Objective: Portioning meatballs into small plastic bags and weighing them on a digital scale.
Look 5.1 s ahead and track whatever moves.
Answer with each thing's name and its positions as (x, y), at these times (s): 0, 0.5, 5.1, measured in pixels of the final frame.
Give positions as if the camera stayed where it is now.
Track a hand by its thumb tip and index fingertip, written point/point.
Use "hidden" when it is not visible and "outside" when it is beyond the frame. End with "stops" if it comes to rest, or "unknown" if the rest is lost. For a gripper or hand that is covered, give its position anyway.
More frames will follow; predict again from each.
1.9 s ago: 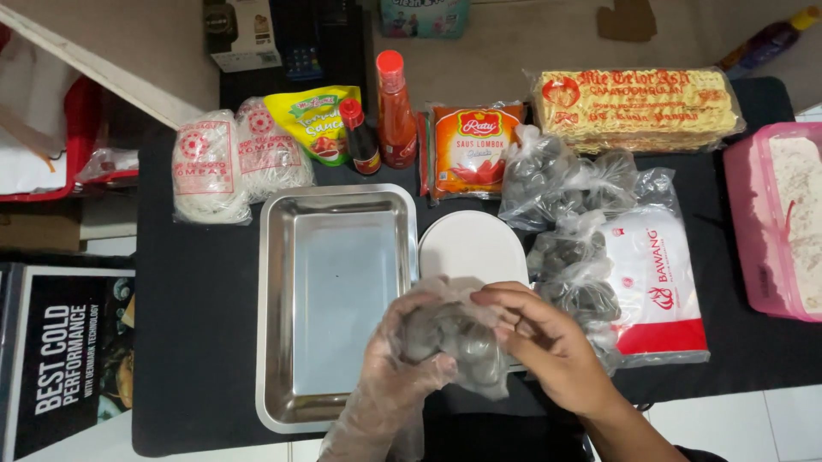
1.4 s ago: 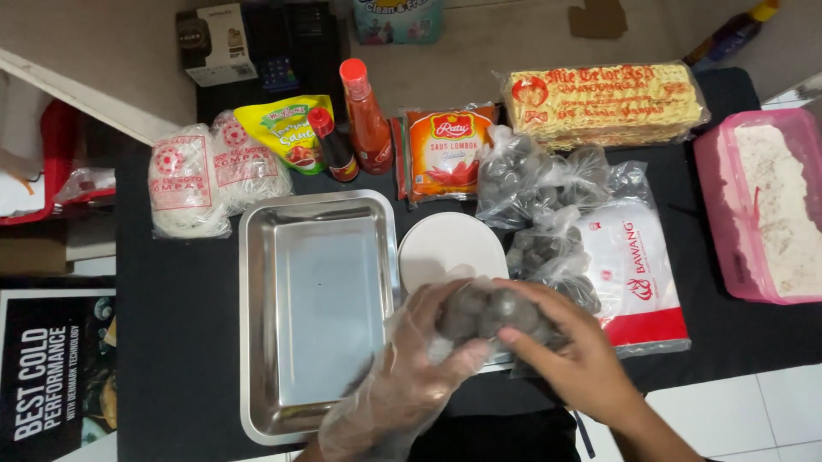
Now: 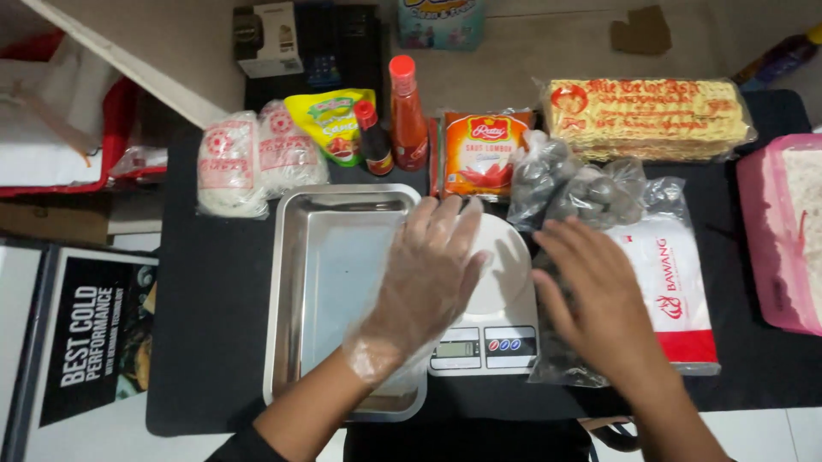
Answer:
left hand: (492, 253)/(479, 205) (461, 282)/(452, 233) unknown
right hand: (535, 275)/(537, 236) (494, 289)/(487, 241) unknown

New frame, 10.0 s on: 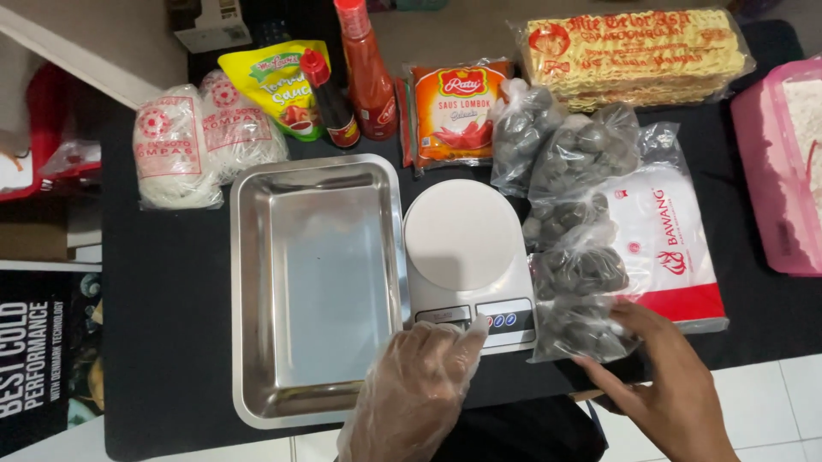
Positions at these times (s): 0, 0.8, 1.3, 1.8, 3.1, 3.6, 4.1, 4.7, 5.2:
clear plastic bag of meatballs: (582, 330) (503, 404) (421, 351) (268, 222) (253, 226) stops
clear plastic bag of meatballs: (579, 268) (579, 268) (579, 268) (579, 268) (579, 268) (579, 268) (579, 268) (567, 275) (565, 323)
left hand: (456, 357)/(483, 322) (520, 431)/(507, 337) (438, 383)/(417, 304) (286, 224)/(261, 200) (339, 294)/(314, 277) (413, 348)/(402, 298) (418, 345)/(409, 305) (413, 348)/(409, 313) (436, 372)/(436, 326)
right hand: (582, 365)/(615, 316) (528, 434)/(516, 395) (513, 400)/(518, 352) (528, 373)/(512, 352) (531, 343)/(521, 318) (501, 356)/(491, 325) (544, 320)/(562, 283) (560, 307)/(588, 251) (557, 358)/(586, 298)

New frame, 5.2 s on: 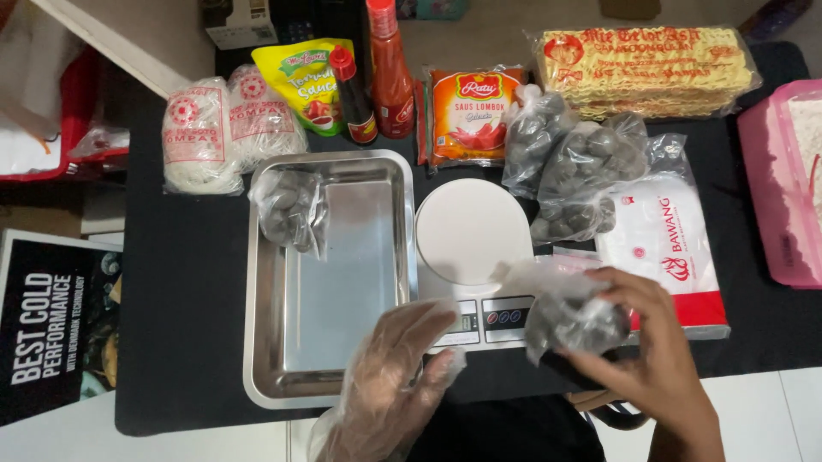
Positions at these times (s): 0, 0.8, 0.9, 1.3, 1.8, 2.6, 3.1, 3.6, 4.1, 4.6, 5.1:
clear plastic bag of meatballs: (575, 321) (504, 415) (507, 413) (520, 413) (494, 396) (487, 379) (460, 370) (334, 197) (335, 200) (340, 202) (345, 211)
left hand: (451, 355)/(453, 312) (459, 403)/(476, 372) (469, 406)/(483, 354) (462, 378)/(471, 390) (454, 354)/(439, 369) (496, 406)/(484, 324) (466, 394)/(472, 347) (340, 207)/(316, 180) (346, 202)/(305, 169) (360, 206)/(335, 160) (377, 226)/(351, 164)
right hand: (566, 355)/(597, 296) (525, 448)/(513, 359) (531, 449)/(521, 359) (546, 457)/(522, 368) (501, 424)/(489, 361) (485, 417)/(480, 359) (482, 424)/(478, 366) (515, 401)/(512, 353) (521, 393)/(517, 348) (522, 380)/(513, 344) (552, 319)/(545, 310)

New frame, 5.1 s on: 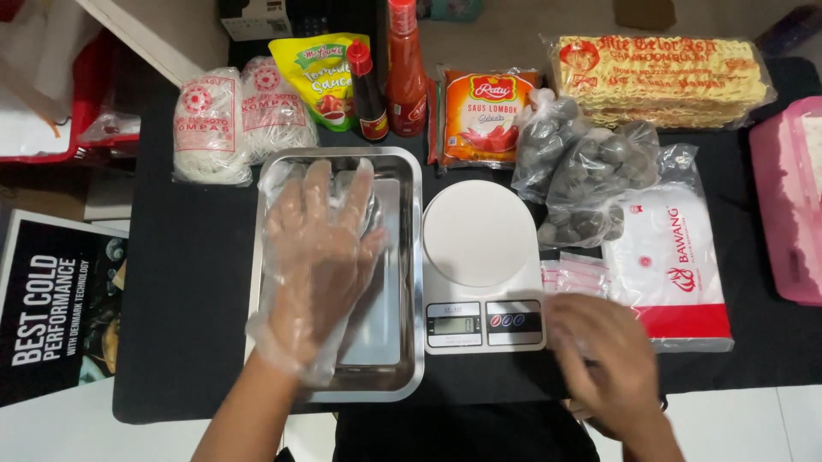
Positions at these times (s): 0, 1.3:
clear plastic bag of meatballs: (598, 166) (563, 306)
left hand: (386, 227)/(363, 164) (440, 366)/(426, 329)
right hand: (559, 328)/(552, 318) (569, 340)/(606, 299)

